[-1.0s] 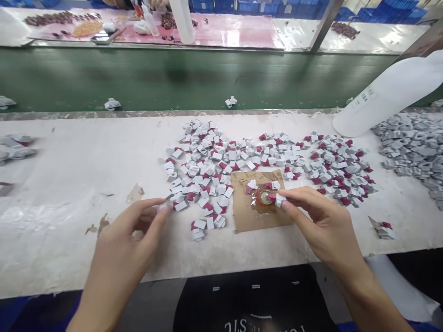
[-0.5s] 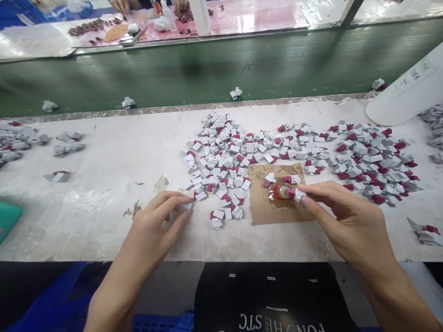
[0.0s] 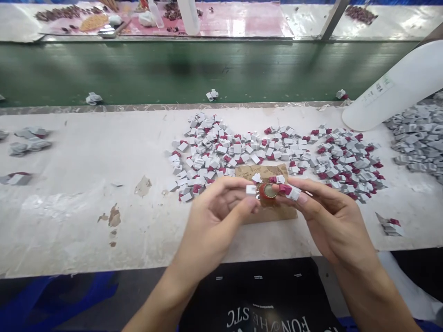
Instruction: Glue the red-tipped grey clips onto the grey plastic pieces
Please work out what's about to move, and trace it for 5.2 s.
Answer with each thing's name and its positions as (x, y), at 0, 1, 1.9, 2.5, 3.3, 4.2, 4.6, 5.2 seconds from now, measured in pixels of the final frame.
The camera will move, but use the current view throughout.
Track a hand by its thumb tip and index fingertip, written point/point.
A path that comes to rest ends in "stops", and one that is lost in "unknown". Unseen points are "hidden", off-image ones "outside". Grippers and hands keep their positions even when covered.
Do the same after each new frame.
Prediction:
red-tipped grey clip: (290, 191) hidden (265, 87) (159, 52) stops
grey plastic piece: hidden hidden (263, 88) (155, 55) stops
small grey clip assembly: hidden hidden hidden hidden hidden hidden (220, 150) (268, 96)
left hand: (260, 194)/(254, 189) (287, 194)/(288, 193) (261, 99)/(260, 93) (199, 150)/(197, 143) (169, 148)/(178, 145) (203, 169)/(204, 164) (196, 167)/(200, 167) (208, 163)/(209, 159)
right hand: (295, 192)/(288, 180) (290, 194)/(280, 185) (299, 111)/(301, 110) (328, 144)/(324, 144) (320, 143)/(315, 157) (230, 153)/(223, 145) (217, 154)/(216, 154) (264, 87)/(270, 83)

